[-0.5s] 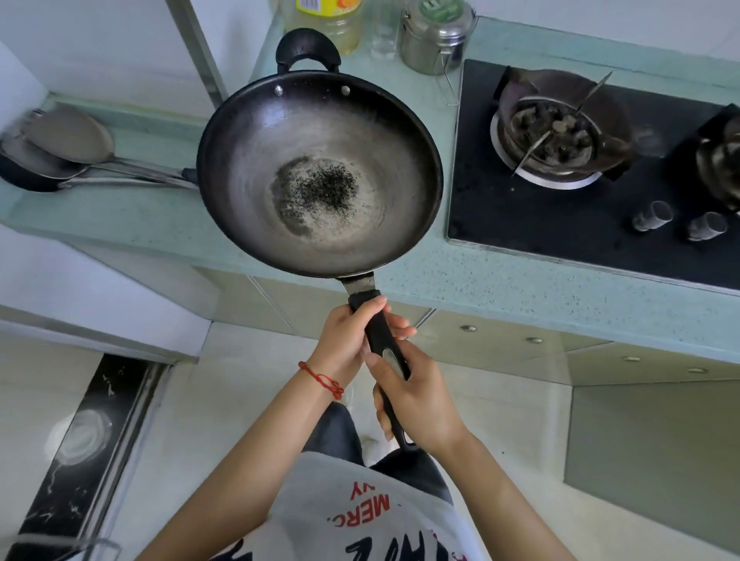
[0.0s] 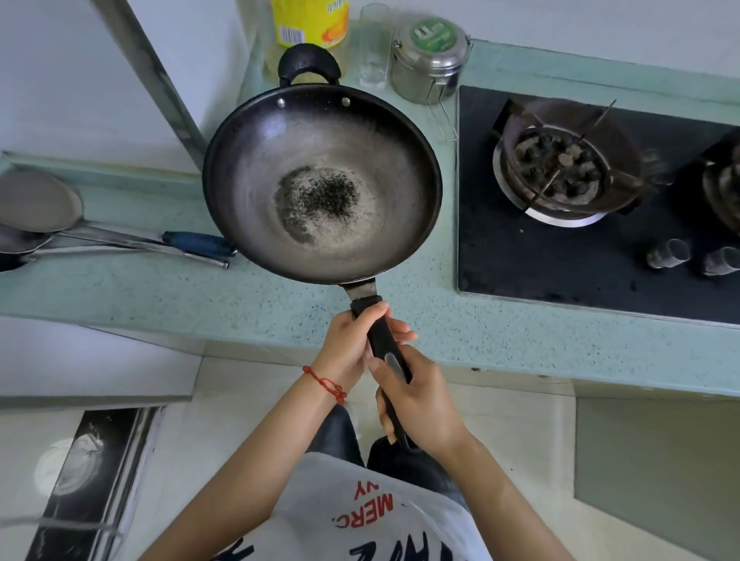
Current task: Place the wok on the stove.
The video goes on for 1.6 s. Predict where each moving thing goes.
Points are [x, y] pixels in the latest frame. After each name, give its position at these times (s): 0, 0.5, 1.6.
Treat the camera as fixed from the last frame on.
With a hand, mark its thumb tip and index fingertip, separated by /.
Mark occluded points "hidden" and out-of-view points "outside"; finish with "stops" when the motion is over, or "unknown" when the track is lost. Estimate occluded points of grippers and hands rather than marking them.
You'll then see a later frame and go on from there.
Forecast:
black wok with long handle: [323, 184] [335, 161] [349, 151]
left hand: [388, 303]/[395, 317] [399, 269]/[408, 281] [439, 231]/[452, 242]
right hand: [369, 356]/[369, 361] [389, 315]/[391, 326] [454, 268]/[455, 277]

